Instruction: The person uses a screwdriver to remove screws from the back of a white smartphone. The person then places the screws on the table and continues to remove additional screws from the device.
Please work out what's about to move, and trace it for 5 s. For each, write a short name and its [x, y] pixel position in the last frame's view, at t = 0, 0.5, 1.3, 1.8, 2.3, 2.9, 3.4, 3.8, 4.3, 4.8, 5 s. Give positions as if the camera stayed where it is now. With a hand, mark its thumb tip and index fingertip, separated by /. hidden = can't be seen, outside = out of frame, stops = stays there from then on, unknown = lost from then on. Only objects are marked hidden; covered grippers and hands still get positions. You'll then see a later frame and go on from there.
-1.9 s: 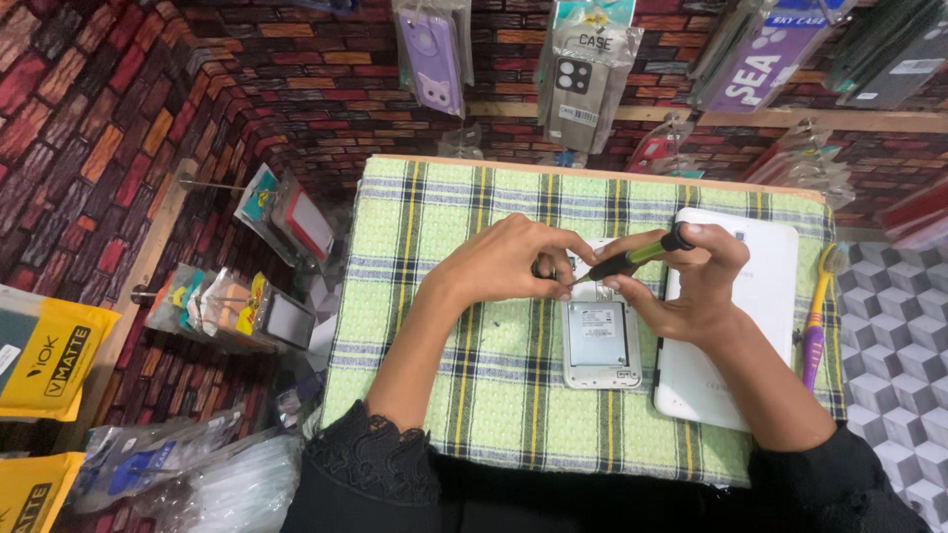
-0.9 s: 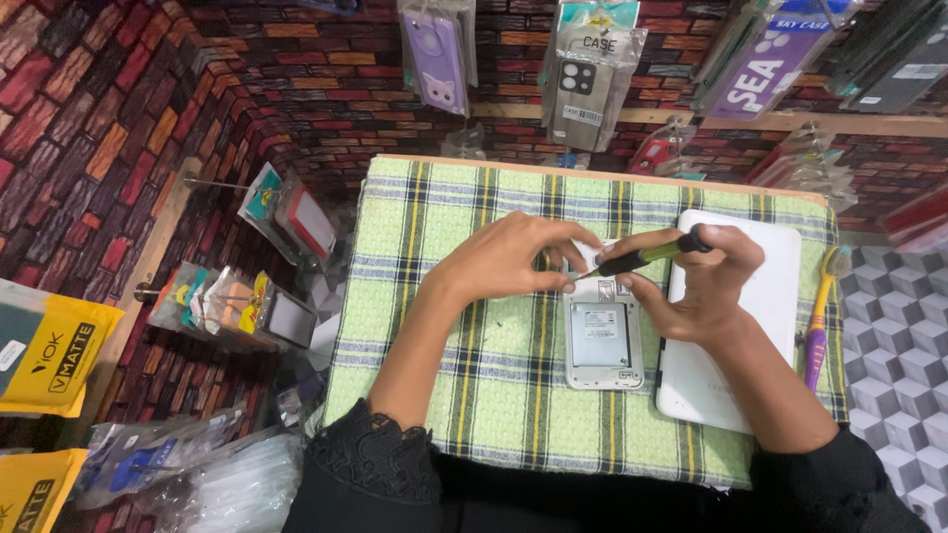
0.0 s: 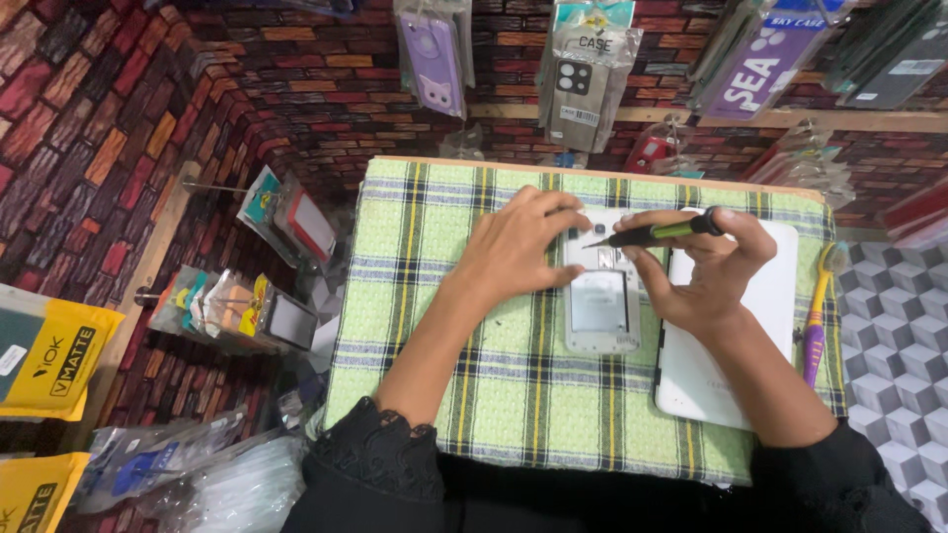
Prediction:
black and green screwdriver: [655, 232] [660, 235] [659, 239] [658, 239] [679, 225] [687, 224] [687, 227] [686, 231] [683, 235] [686, 245] [678, 253]
left hand: [580, 280]/[584, 230] [576, 258]/[570, 247] [529, 318]/[534, 303] [537, 317]/[538, 304] [580, 270]/[583, 259] [582, 254]/[579, 241] [580, 253]/[593, 222] [578, 254]/[595, 220] [578, 254]/[597, 219] [576, 243]/[581, 236] [579, 241]/[584, 236]
right hand: [629, 244]/[703, 214] [633, 246]/[712, 218] [632, 247]/[712, 221] [633, 248]/[714, 216] [647, 239]/[737, 205] [655, 235]/[754, 203] [652, 238]/[752, 209] [653, 240]/[754, 212] [651, 246]/[748, 225] [642, 245]/[744, 247] [635, 249]/[734, 265]

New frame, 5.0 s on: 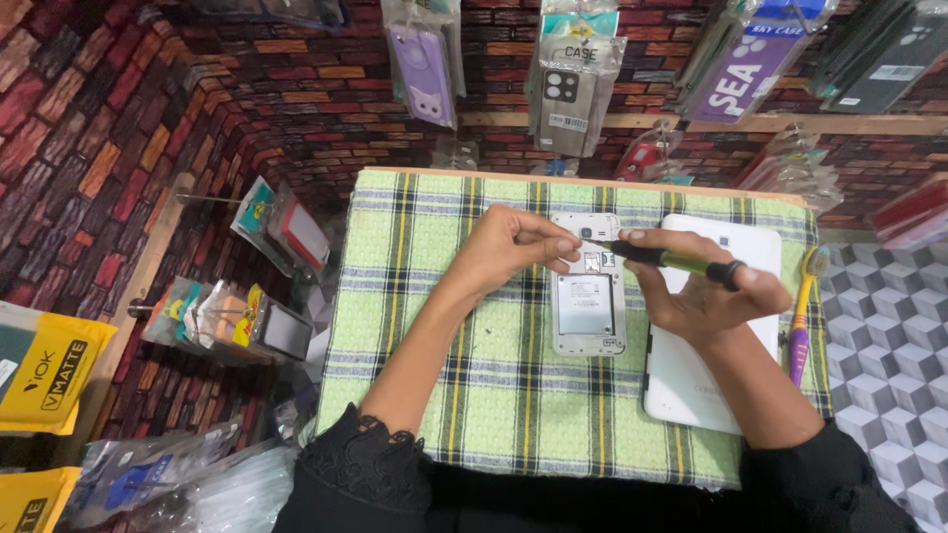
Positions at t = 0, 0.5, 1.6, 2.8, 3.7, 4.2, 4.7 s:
black and green screwdriver: [665, 258] [676, 258] [678, 261] [606, 302] [588, 320] [588, 321] [582, 327]
left hand: [569, 247]/[575, 242] [573, 248]/[577, 243] [575, 253]/[579, 248] [547, 228]/[546, 227] stops
right hand: [624, 254]/[719, 269] [630, 254]/[728, 265] [628, 260]/[742, 262] [600, 323]/[622, 281] [584, 343]/[593, 302] [582, 344]/[591, 301] [584, 354]/[586, 312]

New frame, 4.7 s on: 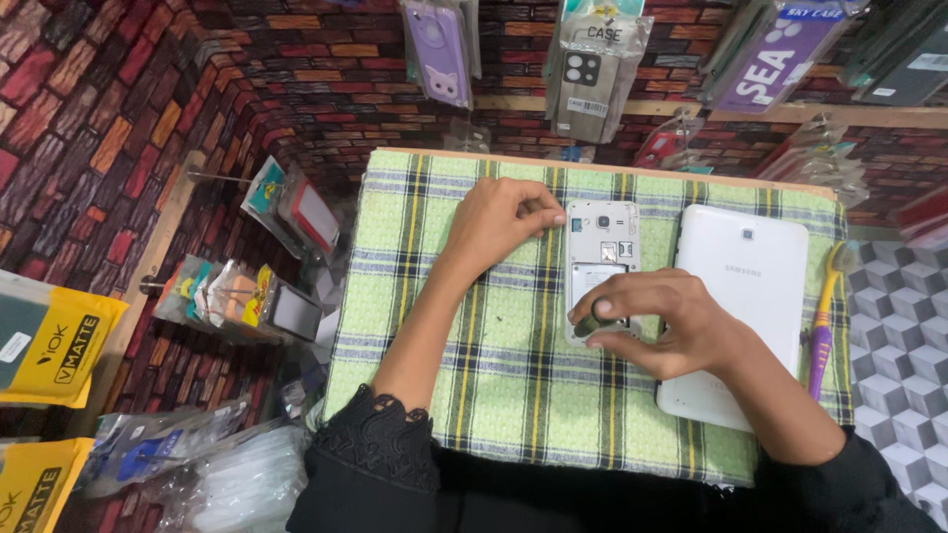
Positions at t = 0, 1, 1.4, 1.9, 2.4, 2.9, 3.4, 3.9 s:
black and green screwdriver: [594, 318] [580, 314] [576, 307] [568, 304] [569, 302] [546, 286] [554, 265] [557, 285]
left hand: [564, 220]/[556, 219] [555, 230]/[542, 222] [551, 236]/[545, 225] [548, 222]/[544, 214] [546, 215]/[540, 210] [540, 224]/[538, 211] [538, 216]/[533, 205] [535, 214]/[529, 204]
right hand: [594, 345]/[599, 303] [565, 362]/[580, 292] [578, 330]/[599, 295] [566, 328]/[571, 281] [534, 336]/[561, 283] [554, 319]/[548, 268] [548, 306]/[555, 229] [553, 314]/[563, 263]

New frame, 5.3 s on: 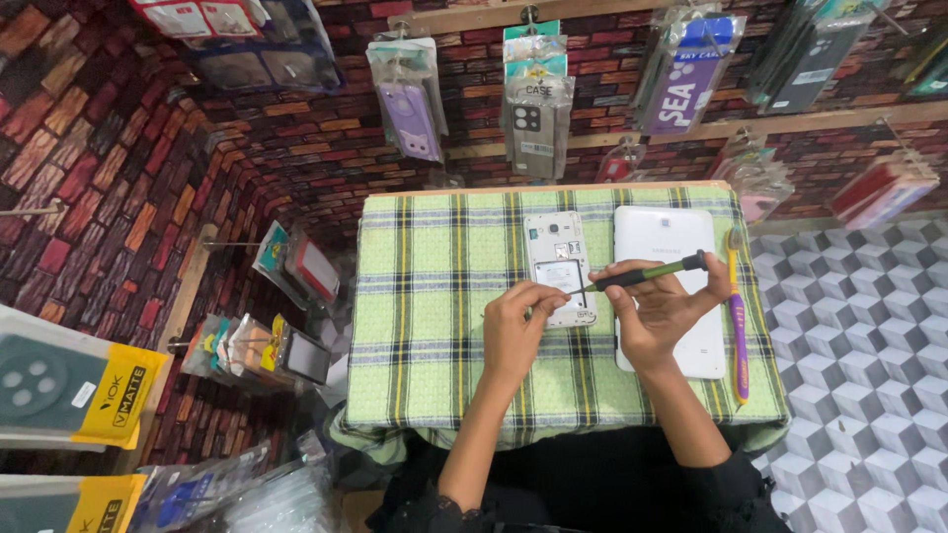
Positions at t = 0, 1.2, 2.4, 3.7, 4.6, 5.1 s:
black and green screwdriver: [643, 274] [634, 282] [600, 306] [587, 292] [603, 297] [599, 304]
left hand: [564, 298]/[564, 295] [568, 302]/[570, 301] [543, 289]/[545, 288] [482, 325]/[479, 321] [555, 324]/[548, 311] [564, 335]/[558, 321]
right hand: [610, 284]/[691, 254] [607, 294]/[674, 258] [582, 321]/[610, 286] [584, 311]/[605, 278] [574, 310]/[628, 274] [572, 331]/[617, 276]

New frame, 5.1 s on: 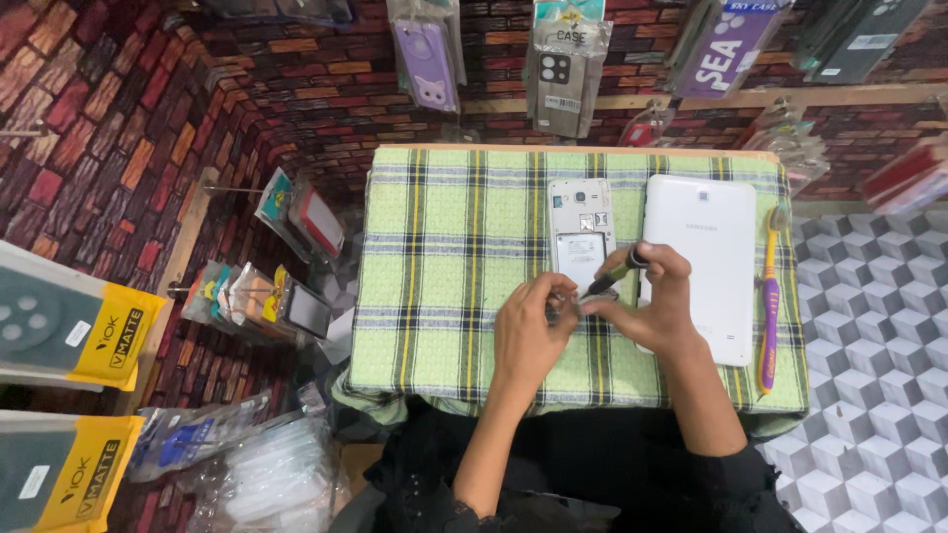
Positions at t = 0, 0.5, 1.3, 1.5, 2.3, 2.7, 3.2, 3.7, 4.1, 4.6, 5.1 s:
black and green screwdriver: [613, 275] [610, 279] [602, 288] [612, 289] [632, 279] [626, 280] [620, 284] [623, 285] [618, 286] [630, 281] [631, 281]
left hand: [572, 305]/[568, 290] [570, 311]/[563, 297] [562, 322]/[559, 302] [566, 321]/[560, 299] [570, 315]/[562, 287] [570, 317]/[566, 285] [569, 313]/[566, 286] [573, 312]/[571, 286] [571, 313]/[571, 281] [537, 294]/[529, 267] [537, 294]/[529, 270]
right hand: [582, 301]/[636, 247] [605, 298]/[634, 262] [600, 310]/[625, 273] [593, 299]/[634, 257] [612, 292]/[676, 256] [608, 292]/[667, 260] [601, 295]/[652, 264] [604, 295]/[655, 268] [600, 297]/[651, 266] [611, 292]/[650, 267] [609, 290]/[648, 266]

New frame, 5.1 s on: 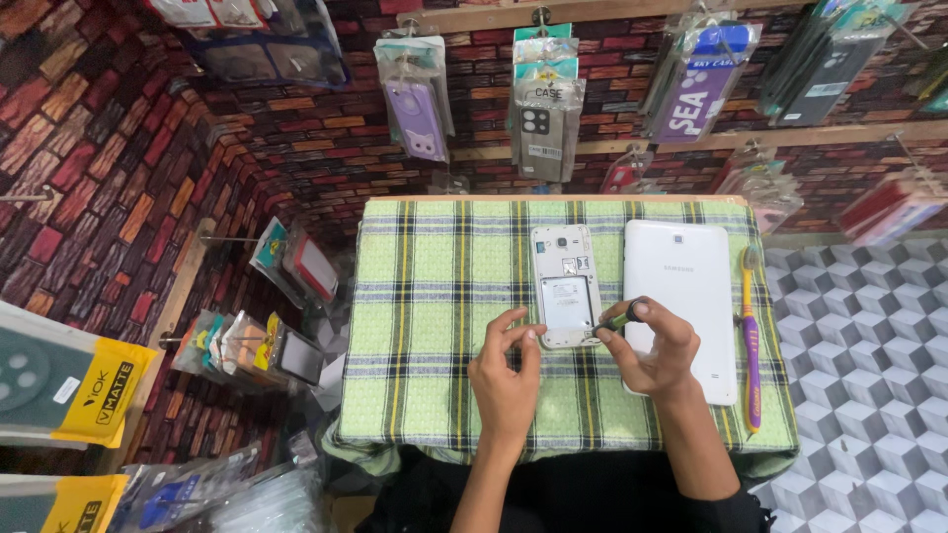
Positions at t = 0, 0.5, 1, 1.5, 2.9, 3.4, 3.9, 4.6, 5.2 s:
black and green screwdriver: [621, 318] [623, 321] [636, 304] [615, 301] [631, 303] [622, 315] [619, 314] [617, 328] [616, 315]
left hand: [529, 334]/[521, 310] [568, 344]/[560, 320] [527, 325]/[528, 318] [462, 334]/[459, 317] [567, 327]/[549, 294] [559, 321]/[547, 293] stops
right hand: [600, 328]/[636, 303] [607, 331]/[657, 305] [618, 311]/[678, 292] [603, 303]/[653, 283] [614, 311]/[673, 285] [614, 319]/[649, 293] [610, 322]/[644, 292] [588, 332]/[638, 310] [593, 322]/[637, 295]

